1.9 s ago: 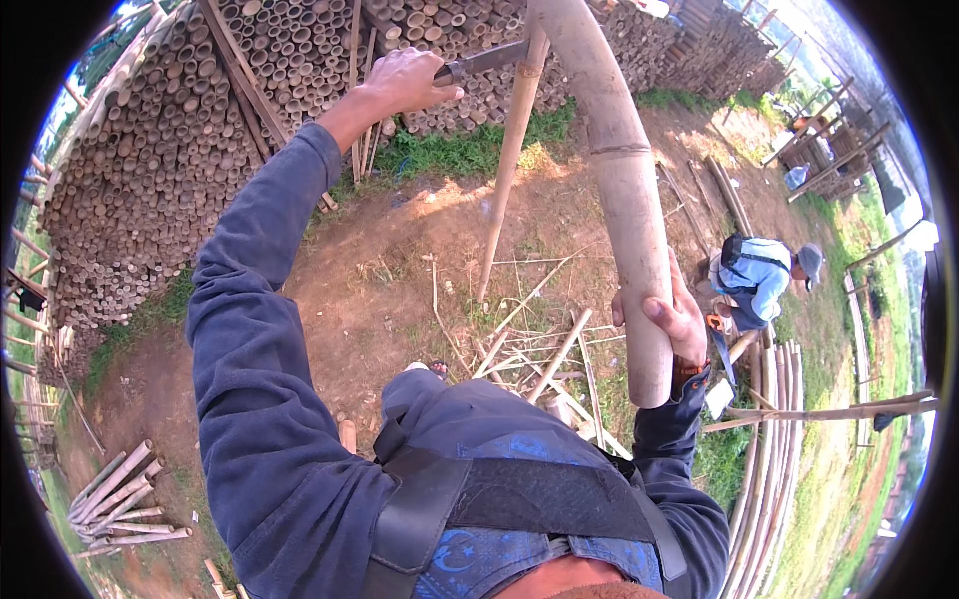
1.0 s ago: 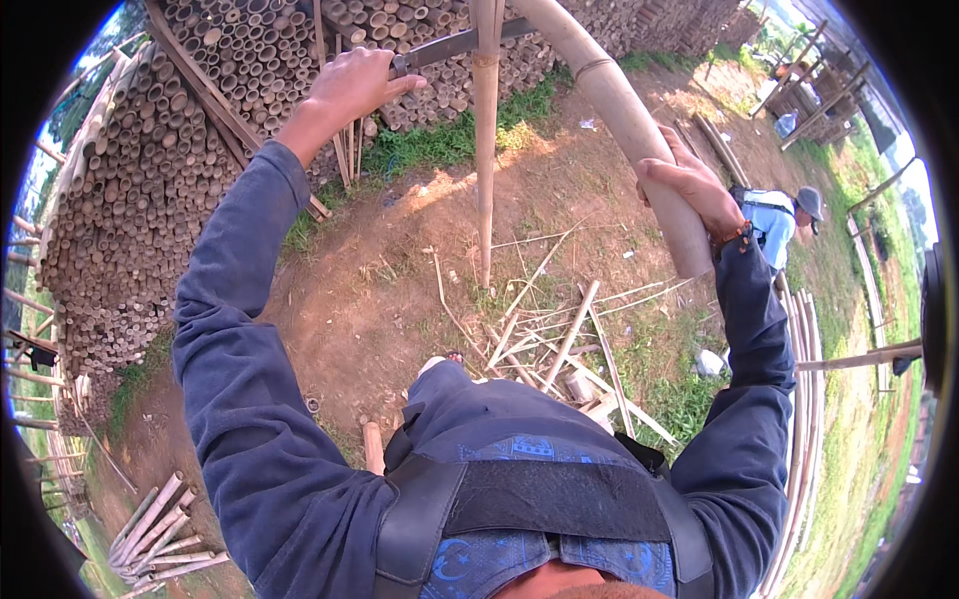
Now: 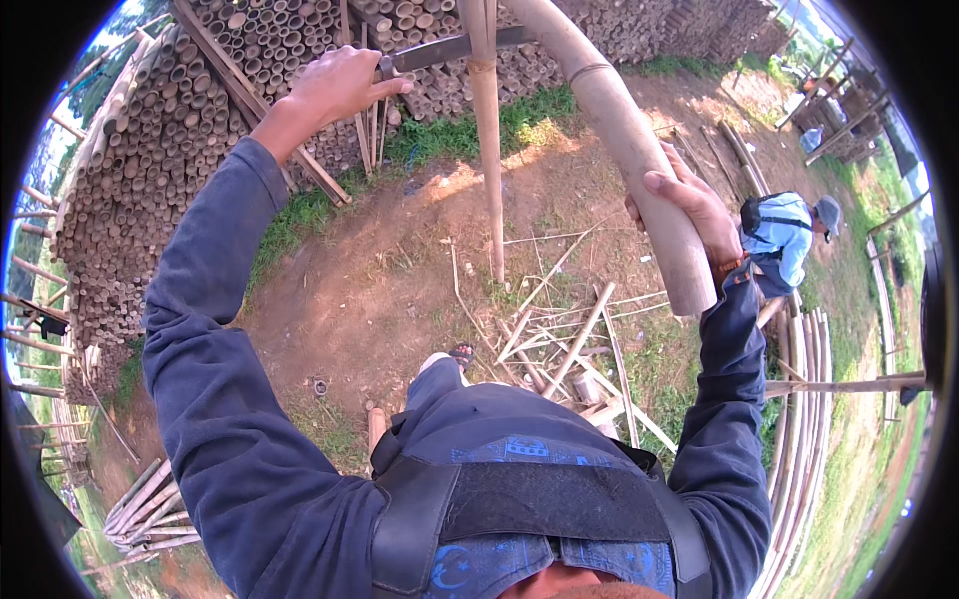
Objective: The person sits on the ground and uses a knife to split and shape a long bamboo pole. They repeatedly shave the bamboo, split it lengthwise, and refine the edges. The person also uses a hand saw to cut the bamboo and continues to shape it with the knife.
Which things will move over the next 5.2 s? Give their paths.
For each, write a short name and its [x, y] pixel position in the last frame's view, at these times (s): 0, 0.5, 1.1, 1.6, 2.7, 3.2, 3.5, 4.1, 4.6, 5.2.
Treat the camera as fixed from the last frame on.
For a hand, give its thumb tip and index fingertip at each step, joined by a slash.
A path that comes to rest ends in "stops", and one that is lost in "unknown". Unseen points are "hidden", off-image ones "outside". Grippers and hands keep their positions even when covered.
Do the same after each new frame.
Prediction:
long machete knife: [450, 48] [460, 44] [449, 46] [464, 33] [457, 42] [457, 44] [460, 39] [453, 48] [479, 37] [475, 54]
short thick bamboo club: [622, 127] [818, 55] [661, 147] hidden [736, 7] [709, 95] [668, 102] [608, 117] [640, 127] [680, 142]
long bamboo pole: [485, 105] [494, 105] [485, 105] [501, 106] [487, 109] [492, 106] [494, 104] [496, 109] [506, 101] [505, 108]
left hand: [408, 86]/[362, 78] [418, 83]/[372, 73] [402, 75]/[369, 63] [426, 53]/[381, 39] [417, 69]/[387, 65] [407, 78]/[386, 71] [410, 74]/[388, 65] [415, 87]/[401, 73] [440, 72]/[416, 63] [422, 105]/[406, 89]
right hand: [657, 176]/[644, 145] [764, 43]/[798, 17] [685, 248]/[669, 191] unknown

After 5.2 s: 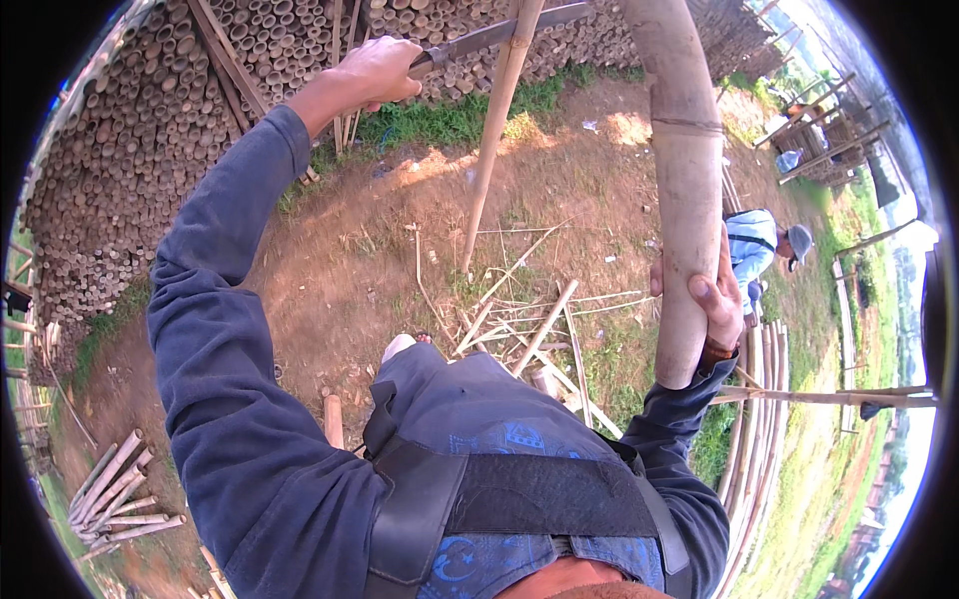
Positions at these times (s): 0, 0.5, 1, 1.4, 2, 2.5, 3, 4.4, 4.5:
long machete knife: [479, 39] [481, 48] [430, 82] [460, 109] [476, 111] [490, 103] [503, 106] [459, 179] [460, 179]
short thick bamboo club: [686, 157] [636, 113] [692, 178] [581, 163] [547, 161] [593, 161] [611, 119] [639, 136] [652, 120]
long bamboo pole: [502, 97] [507, 98] [487, 155] [495, 133] [535, 4] outside [537, 61] [485, 136] [485, 138]
left hand: [416, 85]/[401, 67] [444, 88]/[409, 69] [419, 112]/[392, 91] [428, 135]/[405, 113] [466, 141]/[433, 134] [459, 130]/[435, 127] [469, 138]/[444, 130] [433, 210]/[416, 205] [434, 211]/[417, 206]
right hand: [704, 276]/[692, 202] [643, 152]/[661, 116] [699, 181]/[676, 154] [592, 215]/[609, 167] [532, 224]/[547, 207] [573, 203]/[578, 201] [602, 166]/[631, 145] [608, 156]/[623, 144] [623, 137]/[645, 128]

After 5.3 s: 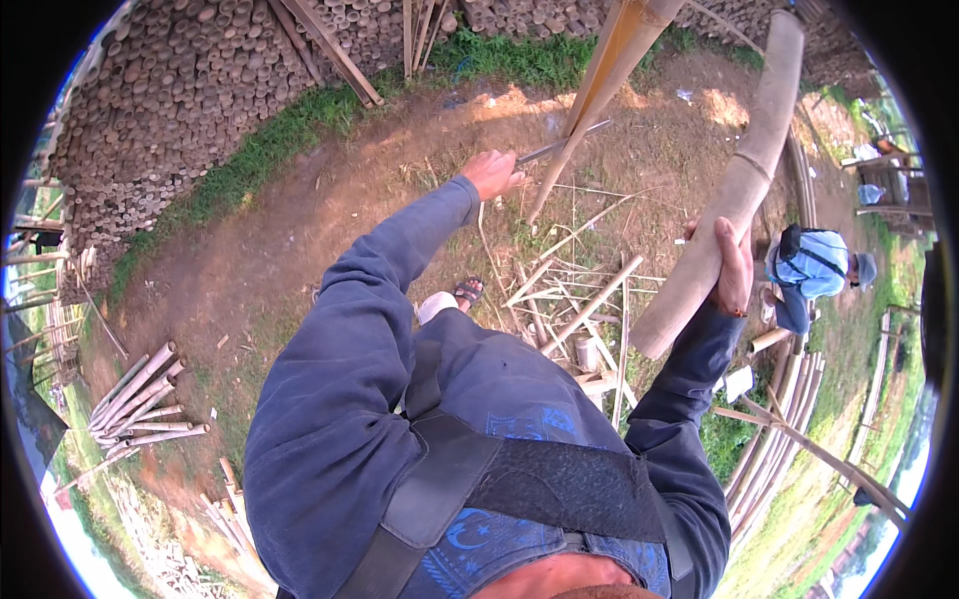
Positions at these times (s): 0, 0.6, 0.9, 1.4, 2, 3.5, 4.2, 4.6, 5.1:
long machete knife: [545, 150] [531, 160] [529, 152] [521, 156] [503, 179] [527, 174] [540, 167] [521, 187] [541, 170]
short thick bamboo club: [745, 183] [599, 214] [635, 245] [739, 219] [551, 221] [610, 150] [730, 154] [576, 215] [733, 154]
long bamboo pole: [599, 82] [574, 106] [569, 97] [565, 100] [553, 77] [570, 129] [592, 113] [612, 103] [615, 85]
left hand: [523, 174]/[505, 165] [507, 188]/[491, 176] [503, 182]/[492, 163] [498, 178]/[485, 170] [480, 208]/[461, 206] [491, 201]/[482, 184] [508, 198]/[496, 190] [493, 212]/[490, 200] [507, 202]/[494, 193]
right hand: [721, 223]/[722, 206] [587, 236]/[604, 221] [617, 303]/[629, 283] [647, 298]/[724, 248] [560, 284]/[584, 244] [584, 223]/[632, 183] [674, 210]/[725, 169] [584, 282]/[605, 251] [680, 227]/[723, 181]

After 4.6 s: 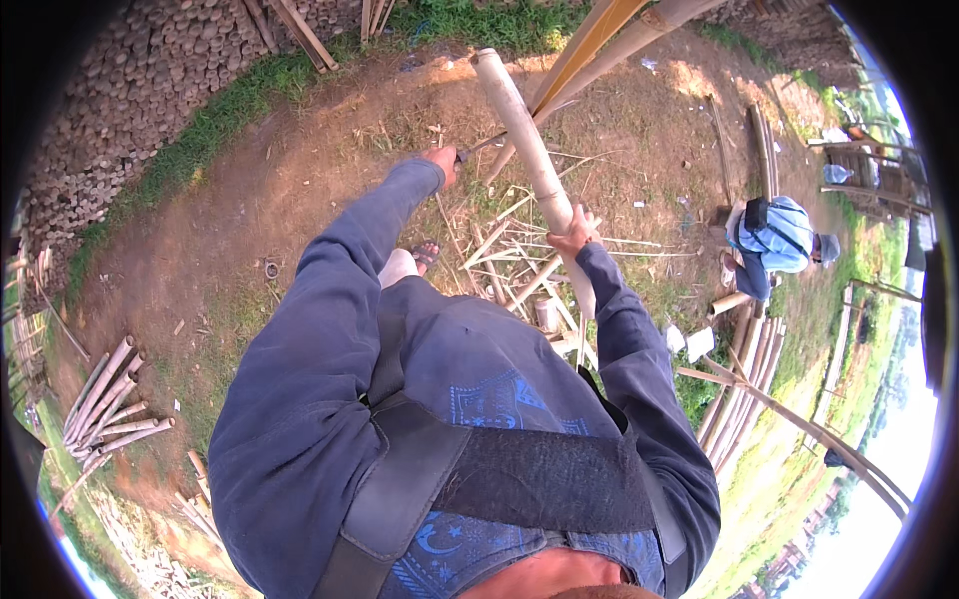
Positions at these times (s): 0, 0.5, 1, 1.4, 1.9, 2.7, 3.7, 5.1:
long machete knife: [482, 144] [504, 127] [491, 145] [501, 139] [483, 157] stops
short thick bamboo club: [539, 172] [720, 112] [541, 175] [611, 150] [540, 176] [645, 110] [577, 113] [544, 251]
long bamboo pole: [581, 63] [585, 45] [585, 54] [557, 87] [570, 78] [568, 80] [620, 50] [566, 80]
left hand: [454, 170]/[450, 158] [468, 160]/[454, 151] [463, 178]/[452, 166] [488, 168]/[462, 170] [464, 194]/[451, 190] [472, 174]/[453, 175] [480, 169]/[458, 163] [467, 178]/[455, 170]
right hand: [548, 240]/[570, 209] [664, 179]/[707, 138] [548, 243]/[572, 216] [594, 209]/[621, 175] [552, 245]/[576, 211] [584, 168]/[643, 140] [563, 189]/[605, 154] [547, 323]/[555, 303]

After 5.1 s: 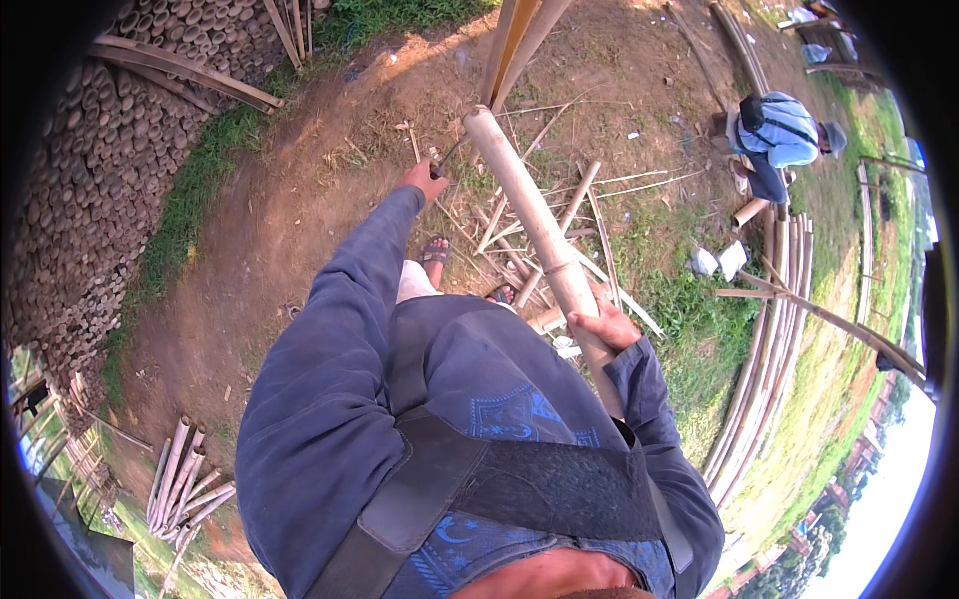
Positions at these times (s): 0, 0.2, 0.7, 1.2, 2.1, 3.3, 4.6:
long machete knife: [454, 148] [462, 138] [460, 139] [456, 155] [464, 131] [453, 134] [456, 172]
short thick bamboo club: [545, 240] [614, 253] [542, 140] [586, 136] [519, 172] [517, 195] [491, 261]
long bamboo pole: [512, 42] [513, 50] [500, 63] [508, 54] [484, 55] [510, 29] [483, 180]
left hand: [447, 177]/[432, 171] [452, 168]/[435, 162] [443, 176]/[429, 178] [434, 185]/[424, 184] [434, 168]/[422, 161] [433, 157]/[424, 135] [436, 188]/[431, 164]
right hand: [568, 316]/[572, 286] [620, 338]/[630, 297] [550, 186]/[571, 149] [579, 153]/[596, 127] [512, 198]/[529, 187] [485, 202]/[503, 198] [500, 164]/[531, 135]

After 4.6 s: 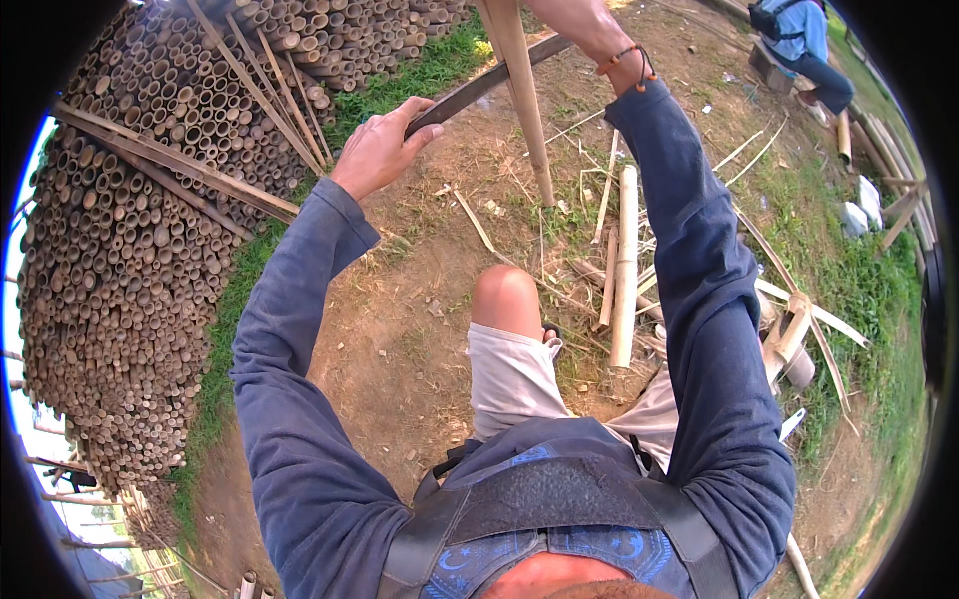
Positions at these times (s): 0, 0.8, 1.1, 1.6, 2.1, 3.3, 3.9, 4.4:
long machete knife: [470, 91] [528, 52] [530, 50] [527, 51] [523, 81] [519, 100] [516, 125] [516, 138]
short thick bamboo club: [626, 267] [617, 262] [627, 274] [789, 45] [672, 155] [645, 93] [660, 134] [598, 184]
long bamboo pole: [517, 67] outside outside outside outside [542, 82] [533, 97] [536, 105]
left hand: [444, 127]/[426, 102] [491, 65]/[451, 70] [492, 67]/[456, 69] [485, 69]/[450, 69] [476, 109]/[453, 111] [489, 124]/[465, 127] [496, 147]/[473, 154] [498, 153]/[473, 155]
right hand: outside [600, 291]/[632, 281] [618, 269]/[610, 276] [707, 55]/[752, 29] [652, 173]/[659, 143] [640, 68]/[689, 31] [658, 123]/[677, 101] [597, 218]/[621, 179]

